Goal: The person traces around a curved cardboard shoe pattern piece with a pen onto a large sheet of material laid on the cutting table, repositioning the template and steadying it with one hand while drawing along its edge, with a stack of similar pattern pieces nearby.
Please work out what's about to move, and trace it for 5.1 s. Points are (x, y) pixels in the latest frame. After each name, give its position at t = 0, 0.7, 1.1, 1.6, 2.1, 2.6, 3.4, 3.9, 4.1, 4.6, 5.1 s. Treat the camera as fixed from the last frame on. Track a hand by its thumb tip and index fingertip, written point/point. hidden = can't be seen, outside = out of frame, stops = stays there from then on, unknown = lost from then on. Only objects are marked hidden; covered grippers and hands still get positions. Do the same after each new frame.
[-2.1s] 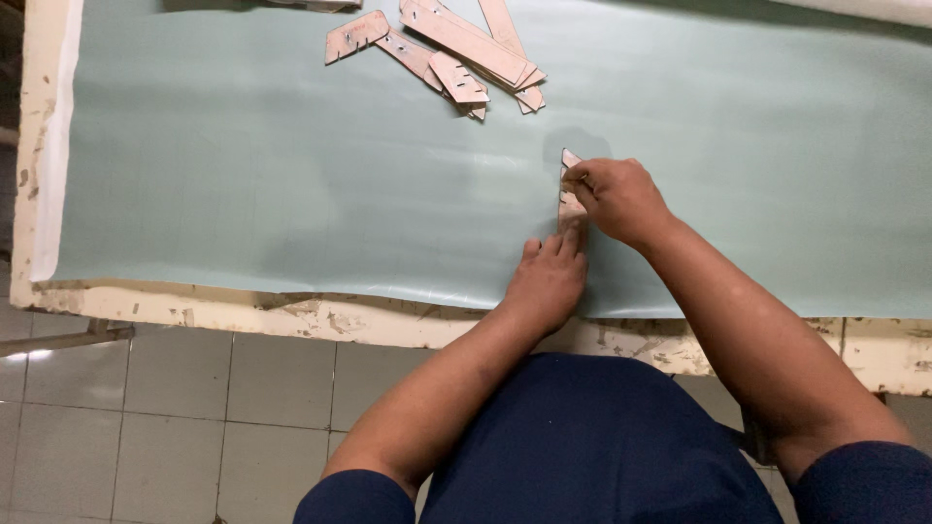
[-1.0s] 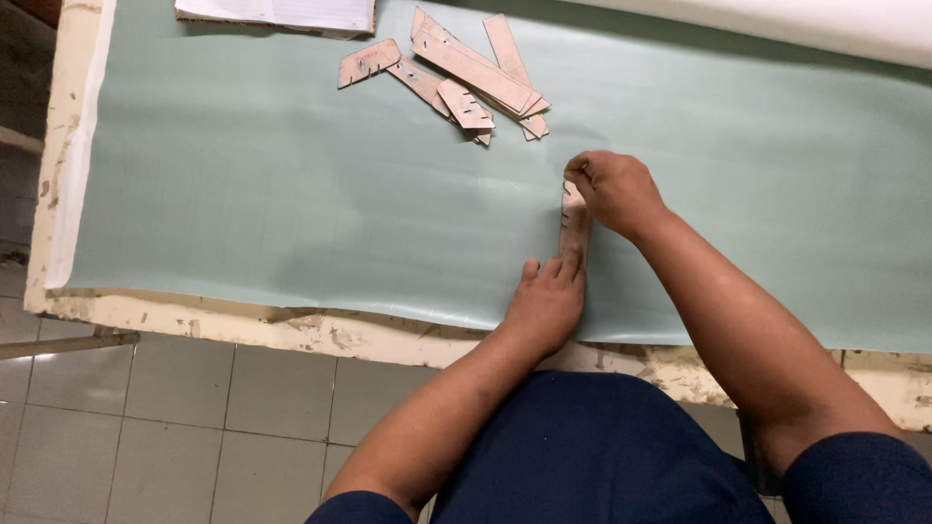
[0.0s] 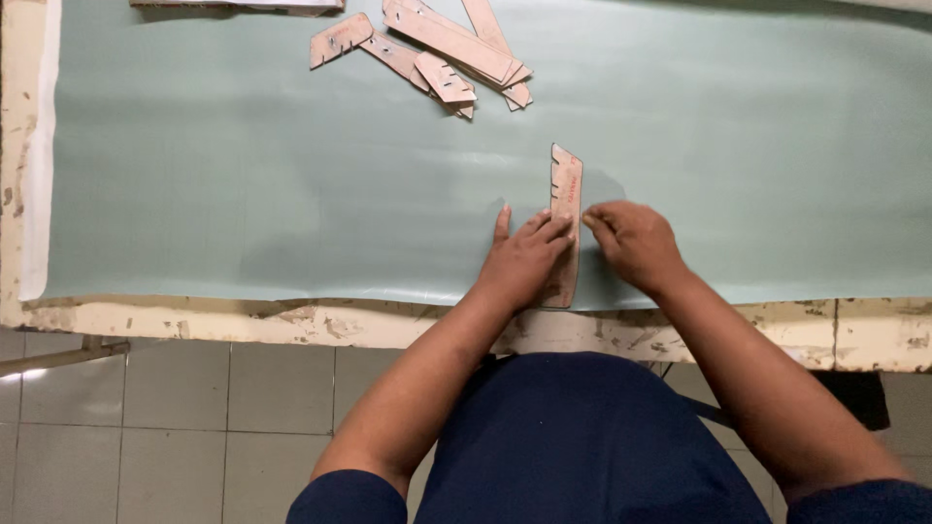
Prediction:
curved cardboard shoe pattern piece: (568, 227) (568, 226) (566, 225) (563, 224) (591, 216) (604, 189) (596, 224) stops
small gold pen: (588, 218) (570, 312) (549, 296) (576, 219) (607, 207) (642, 195) (626, 241) (616, 264) stops
left hand: (551, 267)/(571, 236) (549, 277)/(560, 246) (549, 249)/(561, 244) (542, 250)/(555, 216) (540, 258)/(536, 207) (532, 256)/(531, 205) (549, 278)/(558, 231) (569, 306)/(574, 242) stops
right hand: (589, 219)/(590, 216) (571, 320)/(567, 311) (549, 299)/(549, 293) (570, 237)/(574, 214) (577, 242)/(619, 204) (633, 203)/(635, 194) (613, 274)/(618, 228) (596, 297)/(607, 245) stops

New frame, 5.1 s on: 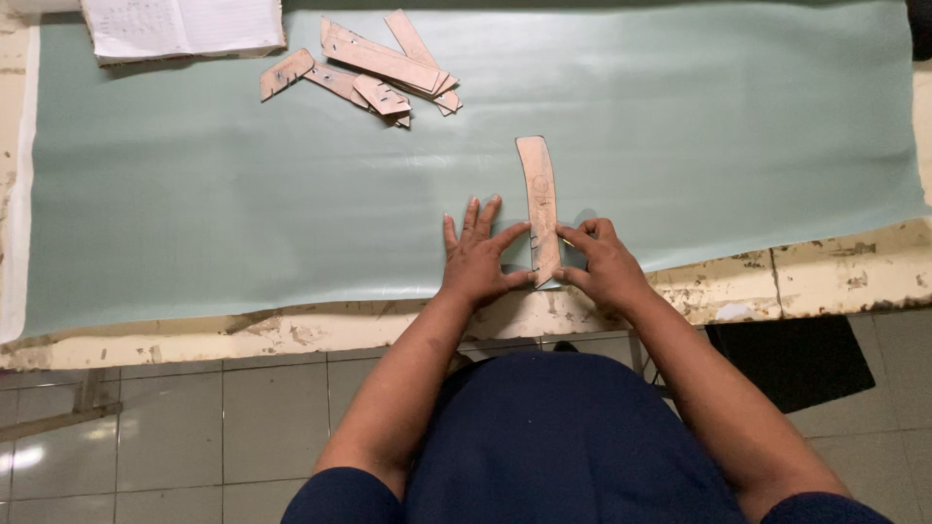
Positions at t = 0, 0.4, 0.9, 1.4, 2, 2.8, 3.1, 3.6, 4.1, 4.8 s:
curved cardboard shoe pattern piece: (542, 211) (542, 211) (542, 212) (542, 211) (542, 213) (541, 189) (541, 187) (544, 198) (549, 210) (548, 211)
small gold pen: (568, 243) (568, 243) (568, 244) (568, 241) (528, 208) (519, 138) (523, 125) (554, 132) (574, 250) (551, 283)
left hand: (534, 282)/(529, 227) (532, 282)/(529, 226) (534, 283)/(529, 229) (535, 275)/(544, 241) (548, 280)/(544, 236) (554, 248)/(553, 236) (548, 248)/(554, 232) (545, 242)/(548, 217) (535, 253)/(549, 211) (532, 252)/(545, 216)
right hand: (556, 277)/(558, 226) (555, 276)/(558, 226) (555, 278)/(559, 229) (560, 273)/(561, 230) (527, 211)/(531, 214) (518, 136)/(522, 137) (521, 123)/(523, 123) (552, 133)/(555, 131) (572, 252)/(574, 247) (554, 284)/(555, 280)

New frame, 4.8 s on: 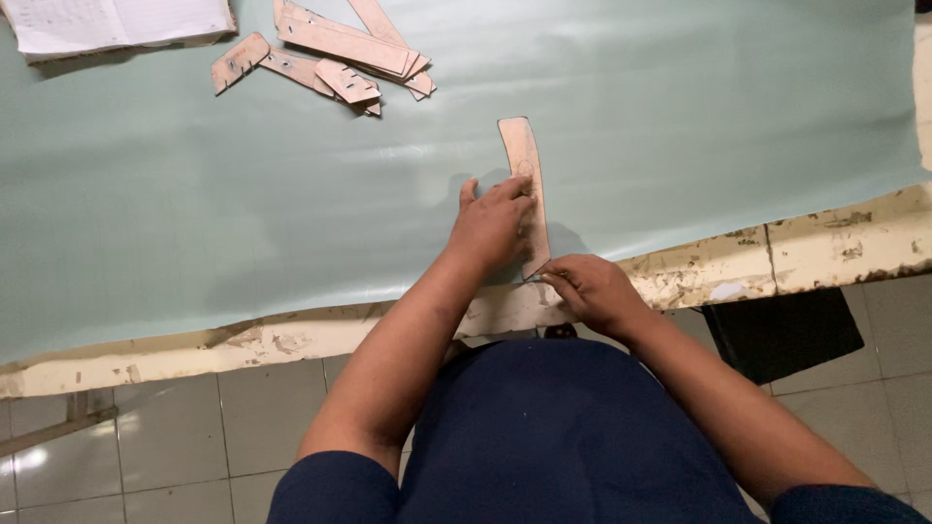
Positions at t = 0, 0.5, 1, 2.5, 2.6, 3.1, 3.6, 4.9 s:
curved cardboard shoe pattern piece: (534, 198) (535, 200) (532, 197) (520, 189) (553, 194) (574, 186) (564, 193) (563, 193)
small gold pen: (542, 275) (533, 270) (533, 247) (571, 233) (572, 243) (610, 212) (600, 223) (592, 231)
left hand: (520, 243)/(532, 204) (514, 227)/(533, 205) (505, 216)/(532, 204) (536, 228)/(521, 214) (539, 225)/(538, 211) (539, 244)/(535, 190) (526, 245)/(553, 223) (524, 243)/(552, 222)
right hand: (545, 277)/(545, 272) (535, 274)/(534, 268) (531, 253)/(532, 248) (578, 237)/(558, 233) (583, 229)/(562, 230) (587, 219)/(593, 211) (572, 231)/(587, 221) (572, 241)/(580, 215)

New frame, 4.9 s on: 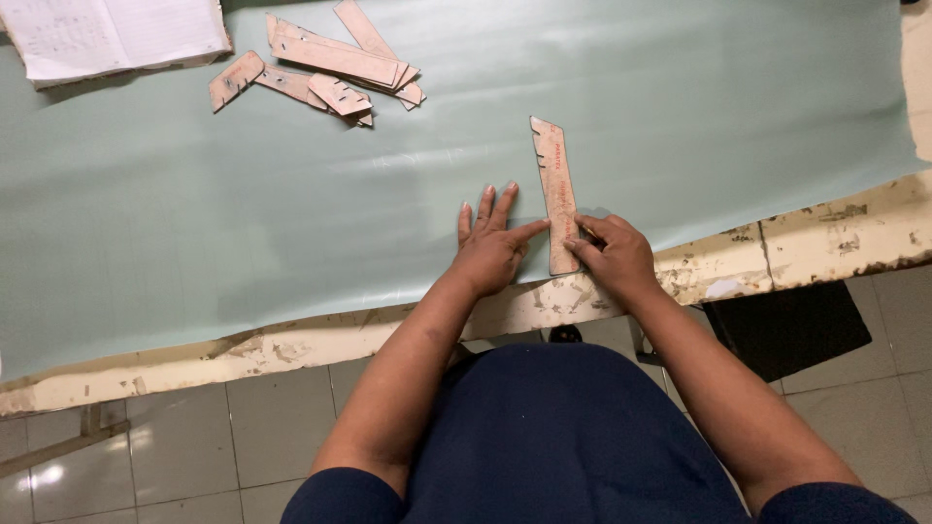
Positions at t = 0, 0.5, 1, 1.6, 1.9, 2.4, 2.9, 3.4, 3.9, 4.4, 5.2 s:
small gold pen: (588, 233) (587, 232) (589, 233) (555, 211) (550, 215) (554, 149) (550, 137) (544, 116) (538, 99) (574, 109) (603, 270)
left hand: (521, 246)/(548, 225) (521, 246)/(546, 225) (549, 259)/(553, 225) (562, 282)/(561, 257) (565, 281)/(561, 274) (565, 243)/(569, 225) (566, 230)/(569, 208) (559, 232)/(568, 194) (560, 230)/(569, 197) (558, 227)/(568, 195) (553, 249)/(566, 208)
right hand: (569, 244)/(575, 217) (569, 243)/(576, 217) (571, 242)/(578, 218) (551, 216)/(557, 216) (548, 220)/(554, 220) (549, 152)/(555, 153) (548, 141)/(551, 141) (539, 117)/(545, 119) (535, 101)/(537, 98) (569, 112)/(574, 113) (601, 276)/(604, 269)

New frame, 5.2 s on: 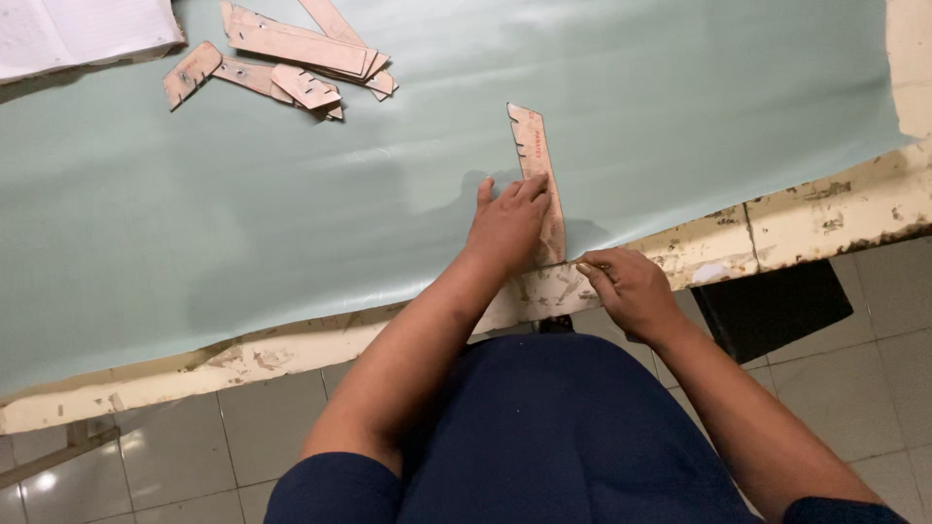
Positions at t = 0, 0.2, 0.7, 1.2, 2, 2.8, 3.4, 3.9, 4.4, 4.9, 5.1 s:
curved cardboard shoe pattern piece: (543, 185) (546, 185) (544, 185) (541, 184) (602, 216) (570, 169) stops
small gold pen: (584, 262) (582, 264) (551, 265) (591, 200) hidden (602, 218) stops
left hand: (533, 242)/(545, 198) (532, 233)/(548, 196) (530, 217)/(548, 202) (525, 220)/(539, 195) (559, 204)/(559, 167) (566, 248)/(560, 205) (558, 239)/(561, 203) (567, 243)/(558, 207) (567, 243)/(561, 217) (566, 245)/(562, 215) (576, 235)/(579, 218)
right hand: (583, 268)/(585, 260) (578, 270)/(580, 262) (548, 269)/(551, 262) (589, 204)/(579, 208) (640, 226)/(628, 228) (596, 238)/(590, 199) (594, 234)/(590, 202) (594, 231)/(591, 201) stops

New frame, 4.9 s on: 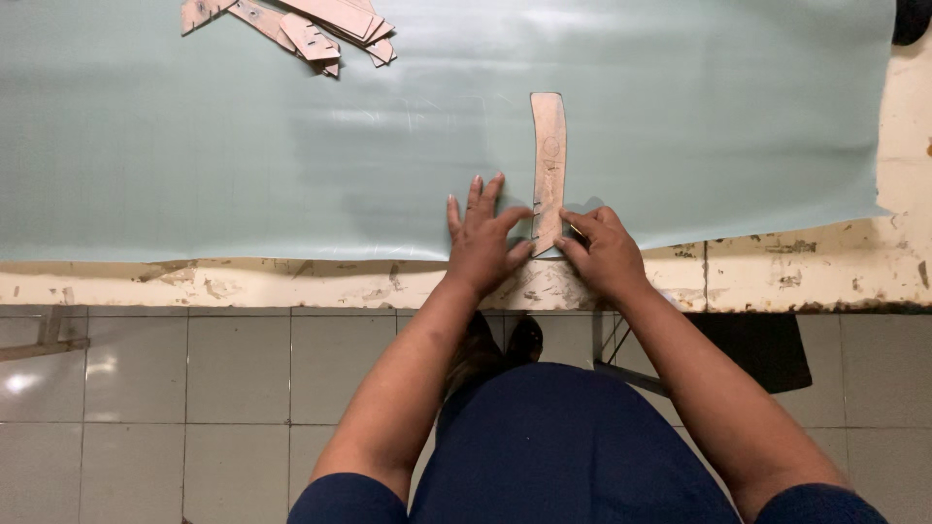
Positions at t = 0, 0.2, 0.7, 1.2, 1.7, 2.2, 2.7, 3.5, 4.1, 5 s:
curved cardboard shoe pattern piece: (549, 173) (551, 172) (554, 152) (554, 164) (553, 158) (554, 166) (556, 174) stops
small gold pen: (575, 230) (575, 227) (533, 173) (533, 106) (537, 78) (574, 84) (583, 233) (551, 251) (556, 224) (551, 192)
left hand: (530, 248)/(532, 218) (541, 240)/(549, 226) (556, 248)/(554, 227) (562, 220)/(564, 204) (556, 209)/(561, 181) (545, 211)/(555, 188) (538, 217)/(552, 186) (538, 207)/(555, 192) (538, 190)/(553, 194) (534, 189)/(552, 193)
right hand: (559, 243)/(563, 214) (563, 237)/(566, 212) (531, 177)/(537, 175) (530, 107)/(537, 107) (537, 78)/(540, 77) (569, 85)/(576, 86) (579, 234)/(580, 232) (549, 257)/(551, 252) (551, 227)/(555, 223) (549, 197)/(552, 193)

